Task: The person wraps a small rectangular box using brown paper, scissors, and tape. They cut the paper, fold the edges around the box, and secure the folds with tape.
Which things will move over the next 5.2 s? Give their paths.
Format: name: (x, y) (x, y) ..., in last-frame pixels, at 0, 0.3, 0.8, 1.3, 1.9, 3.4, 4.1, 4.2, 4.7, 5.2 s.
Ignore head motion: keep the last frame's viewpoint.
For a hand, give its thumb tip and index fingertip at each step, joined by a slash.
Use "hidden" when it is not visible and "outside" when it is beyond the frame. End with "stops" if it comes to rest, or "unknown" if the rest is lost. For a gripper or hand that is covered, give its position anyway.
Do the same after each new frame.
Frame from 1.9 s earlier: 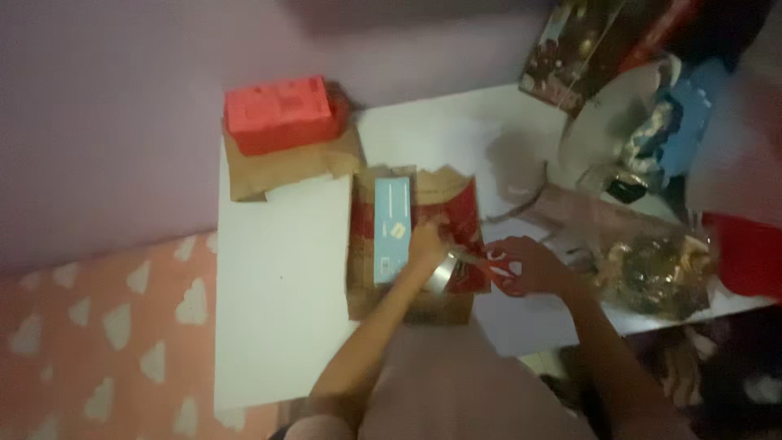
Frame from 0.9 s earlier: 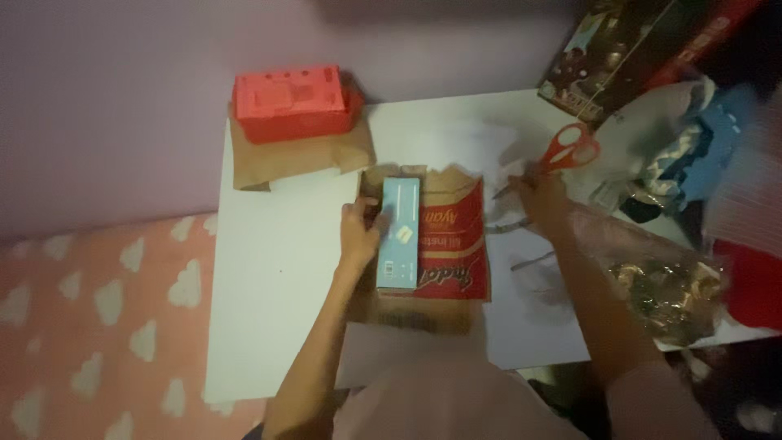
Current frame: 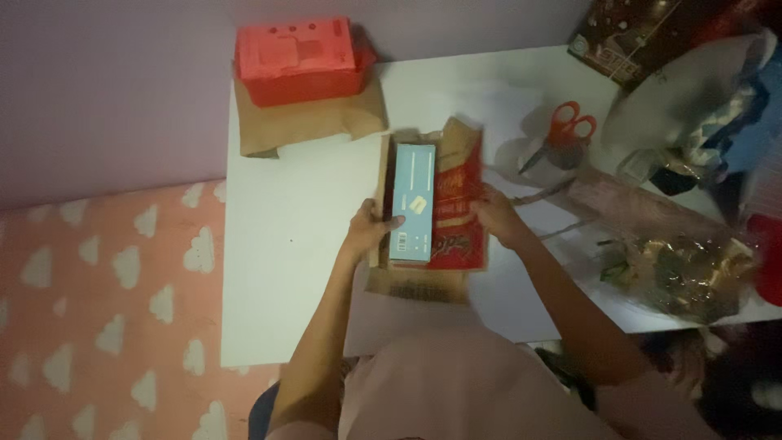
small light blue box: (413, 203) (420, 201) (432, 194) hidden hidden hidden hidden hidden hidden hidden
brown cardboard wrapping sheet with red print: (430, 214) (426, 211) (429, 213) (416, 209) (409, 210) (409, 215) (409, 210) (408, 211) (407, 210) (400, 206)
left hand: (402, 219)/(379, 207) (414, 217)/(394, 205) (434, 235)/(417, 179) (392, 197)/(405, 182) (375, 193)/(373, 164) (397, 245)/(377, 194) (390, 238)/(381, 200) (390, 238)/(381, 202) (387, 237)/(381, 204) (387, 233)/(391, 210)
right hand: (468, 203)/(465, 189) (447, 200)/(435, 186) (444, 205)/(441, 191) (423, 225)/(429, 186) (414, 232)/(417, 191) (440, 234)/(428, 192) (437, 236)/(429, 197) (435, 236)/(430, 191) (436, 233)/(436, 191) (417, 238)/(411, 180)

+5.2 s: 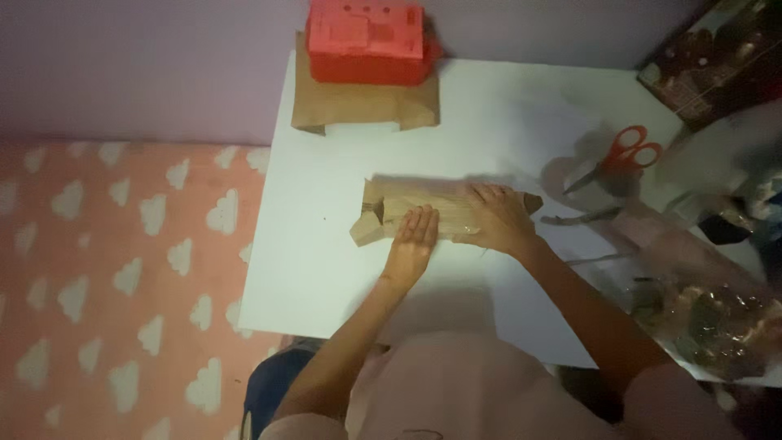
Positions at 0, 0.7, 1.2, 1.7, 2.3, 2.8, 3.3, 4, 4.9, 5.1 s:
brown cardboard wrapping sheet with red print: (442, 211) (451, 215) (454, 217) (454, 197) (452, 200) (450, 199) (451, 201) stops
left hand: (423, 236)/(433, 214) (462, 242)/(443, 191) (468, 243)/(442, 191) (473, 225)/(433, 171) (447, 221)/(420, 158) (432, 206)/(421, 168) (440, 219)/(420, 184) (444, 236)/(437, 173) (448, 217)/(447, 184) (448, 213)/(445, 183)
right hand: (456, 247)/(459, 188) (464, 197)/(465, 194) (472, 201)/(470, 194) (457, 201)/(466, 176) (447, 224)/(462, 178) (444, 225)/(459, 177) (448, 226)/(457, 182) (451, 231)/(461, 190) (479, 97)/(486, 93) outside

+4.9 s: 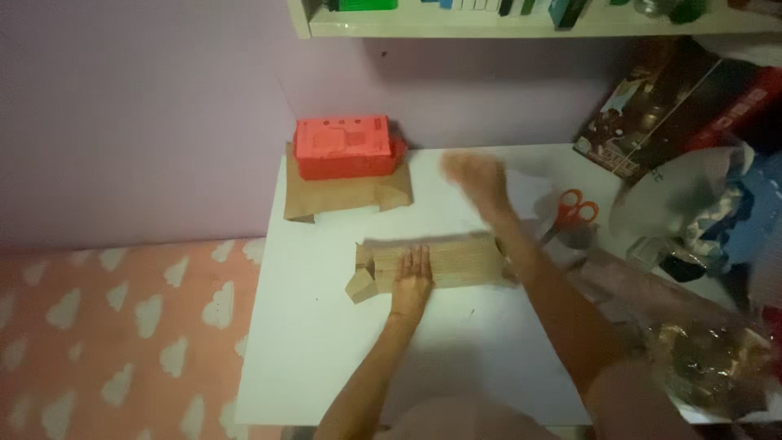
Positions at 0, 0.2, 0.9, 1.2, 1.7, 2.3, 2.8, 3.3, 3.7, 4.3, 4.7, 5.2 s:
strip of clear tape: hidden hidden hidden hidden (462, 220) (447, 238) (452, 237) (454, 237) (458, 234) (497, 227) (468, 236) (462, 236)
left hand: (430, 277)/(424, 246) (429, 272)/(422, 246) (434, 273)/(424, 244) (433, 268)/(423, 239) (436, 269)/(424, 240) (432, 269)/(424, 241) (426, 264)/(443, 235) (428, 264)/(445, 236) (429, 265)/(442, 235) (430, 262)/(433, 236) (428, 264)/(432, 239) (428, 264)/(449, 238)
right hand: (438, 174)/(444, 170) (471, 57)/(448, 76) (479, 17)/(479, 10) (484, 28)/(482, 23) (464, 202)/(462, 204) (447, 235)/(447, 231) (454, 239)/(459, 236) (453, 240)/(464, 239) (454, 234)/(462, 236) (487, 211)/(493, 220) (466, 236)/(468, 236) (461, 236)/(466, 238)

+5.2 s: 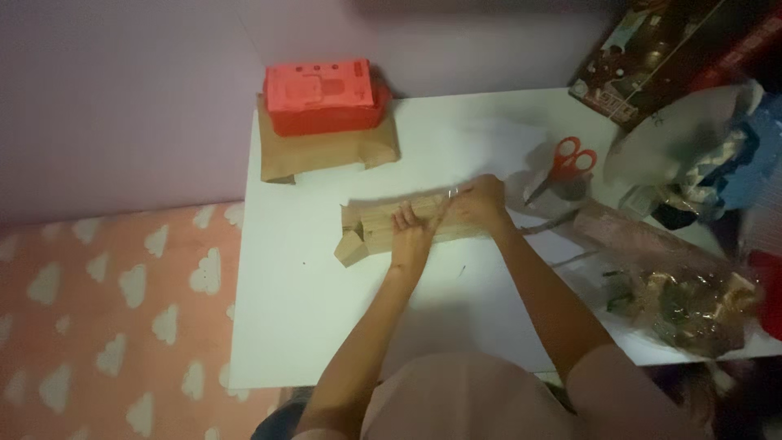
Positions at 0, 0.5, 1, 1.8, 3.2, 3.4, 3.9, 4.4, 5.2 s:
brown cardboard wrapping sheet with red print: (423, 220) (425, 220) (422, 217) (425, 216) (423, 216) (422, 215) (420, 221) (414, 237) (411, 238)
strip of clear tape: (452, 197) (454, 203) (454, 204) (460, 198) hidden hidden hidden (432, 262) (426, 239)
left hand: (417, 227)/(439, 199) (424, 224)/(436, 199) (427, 218)/(437, 198) (429, 222)/(438, 200) (419, 238)/(414, 201) (409, 230)/(392, 183) (391, 245)/(383, 211) (370, 255)/(332, 247) (375, 239)/(372, 230)
right hand: (451, 197)/(457, 199) (458, 191)/(472, 204) (467, 181)/(477, 193) (518, 177)/(565, 143) (440, 247)/(425, 181) (444, 249)/(437, 173) (437, 244)/(435, 200) (429, 271)/(440, 219) (432, 278)/(441, 207)

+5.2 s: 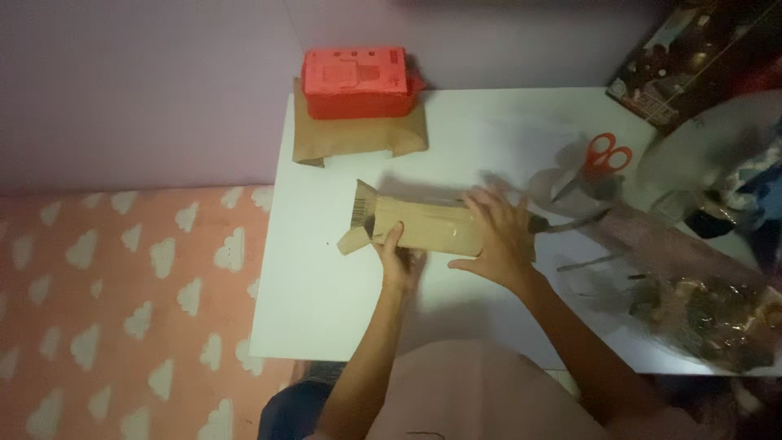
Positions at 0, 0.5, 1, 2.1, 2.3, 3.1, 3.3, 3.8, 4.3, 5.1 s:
brown cardboard wrapping sheet with red print: (436, 226) (438, 211) (420, 219) (446, 204) (448, 201) (449, 208) (448, 208) (443, 211) (431, 212) (441, 213)
strip of clear tape: (451, 229) (456, 194) (424, 216) hidden hidden hidden hidden hidden hidden hidden
left hand: (401, 225)/(397, 217) (377, 228)/(399, 218) (367, 228)/(378, 225) (434, 243)/(437, 231) (463, 230)/(441, 196) (443, 200)/(415, 159) (439, 201)/(416, 164) (453, 244)/(432, 203) (461, 234)/(418, 192) (467, 238)/(415, 185)
right hand: (454, 267)/(469, 197) (502, 238)/(530, 216) (501, 220)/(505, 198) (466, 242)/(484, 183) (466, 249)/(483, 184) (452, 257)/(468, 197) (450, 255)/(467, 196) (468, 243)/(463, 164) (451, 217)/(448, 194) (469, 248)/(466, 222)

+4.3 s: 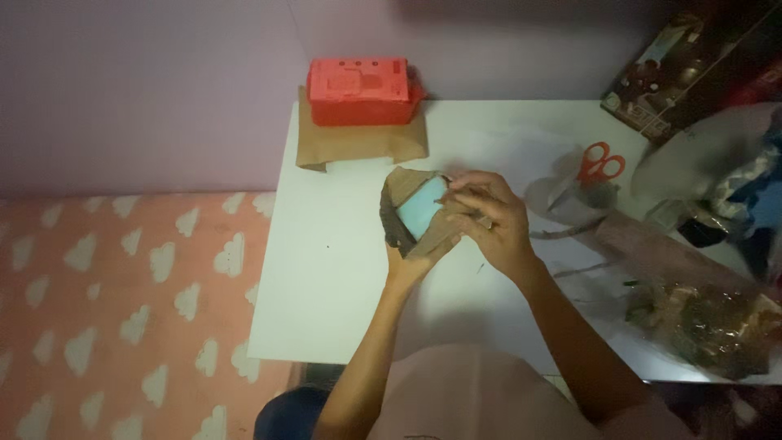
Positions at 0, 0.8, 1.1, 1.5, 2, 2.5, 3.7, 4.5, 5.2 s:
small light blue box: (423, 208) (441, 212) (437, 206) (453, 202) (459, 189) (458, 186) hidden (471, 221) (469, 211)
brown cardboard wrapping sheet with red print: (430, 214) (441, 215) (444, 212) (460, 203) (465, 206) (464, 202) (476, 203) (471, 227) (470, 222)
left hand: (459, 236)/(418, 196) (466, 240)/(415, 189) (464, 240)/(413, 191) (494, 239)/(438, 186) (466, 226)/(449, 173) (463, 216)/(445, 168) (460, 211)/(452, 170) (468, 237)/(452, 186) (434, 212)/(450, 183)
right hand: (449, 219)/(447, 196) (467, 248)/(465, 222) (471, 219)/(489, 174) (491, 196)/(513, 167) (496, 182)/(497, 171) (476, 236)/(492, 163) (485, 218)/(499, 170) (522, 181)/(501, 181) (505, 198)/(480, 203)

